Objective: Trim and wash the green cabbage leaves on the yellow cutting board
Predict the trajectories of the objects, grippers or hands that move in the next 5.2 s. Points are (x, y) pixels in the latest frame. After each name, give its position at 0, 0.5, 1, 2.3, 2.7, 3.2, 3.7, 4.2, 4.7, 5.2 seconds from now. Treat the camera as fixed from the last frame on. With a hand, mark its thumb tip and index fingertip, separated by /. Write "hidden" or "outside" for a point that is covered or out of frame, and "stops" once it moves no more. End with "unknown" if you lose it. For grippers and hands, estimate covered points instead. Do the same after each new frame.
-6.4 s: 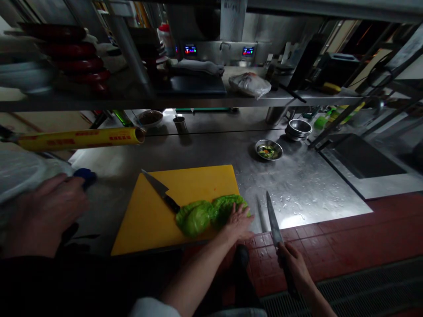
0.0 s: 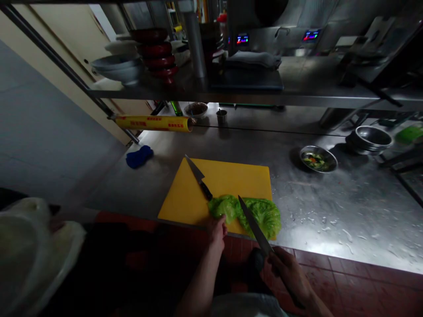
long kitchen knife with black handle: (262, 242) (266, 242) hidden (262, 183) (268, 184) (269, 185) (270, 178) (268, 185) (270, 184) (264, 186)
smaller pale green cabbage leaf: (225, 211) (223, 210) (243, 193) (246, 168) (253, 169) (254, 167) (255, 165) (257, 166) (262, 166) (256, 164)

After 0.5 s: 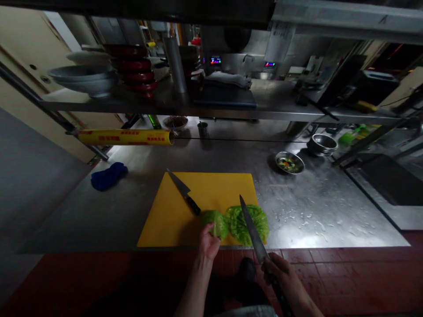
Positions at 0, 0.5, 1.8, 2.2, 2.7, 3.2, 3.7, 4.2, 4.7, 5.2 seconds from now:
long kitchen knife with black handle: (260, 248) hidden (251, 190) (257, 190) (258, 191) (257, 185) (257, 191) (258, 190) (253, 192) (249, 196)
smaller pale green cabbage leaf: (215, 224) (234, 202) (235, 177) (242, 178) (243, 176) (243, 174) (245, 174) (249, 174) (244, 173) (240, 175)
left hand: (215, 222)/(214, 218) (241, 204)/(237, 201) (244, 184)/(241, 182) (249, 187)/(244, 182) (249, 180)/(243, 182) (250, 179)/(246, 179) (251, 179)/(246, 181) (256, 184)/(255, 179) (252, 181)/(251, 177) (248, 182)/(248, 177)

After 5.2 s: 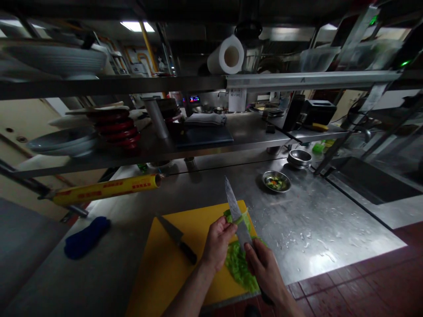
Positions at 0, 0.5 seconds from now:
long kitchen knife with black handle: (244, 236) (232, 245)
left hand: (238, 223)/(239, 217) (228, 222)/(226, 222)
right hand: (245, 245)/(249, 258) (234, 246)/(239, 259)

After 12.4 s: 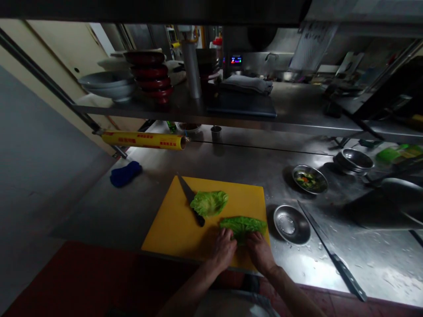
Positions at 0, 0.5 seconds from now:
left hand: (236, 247)/(236, 248) (233, 232)/(236, 236)
right hand: (249, 244)/(246, 247) (248, 236)/(246, 237)

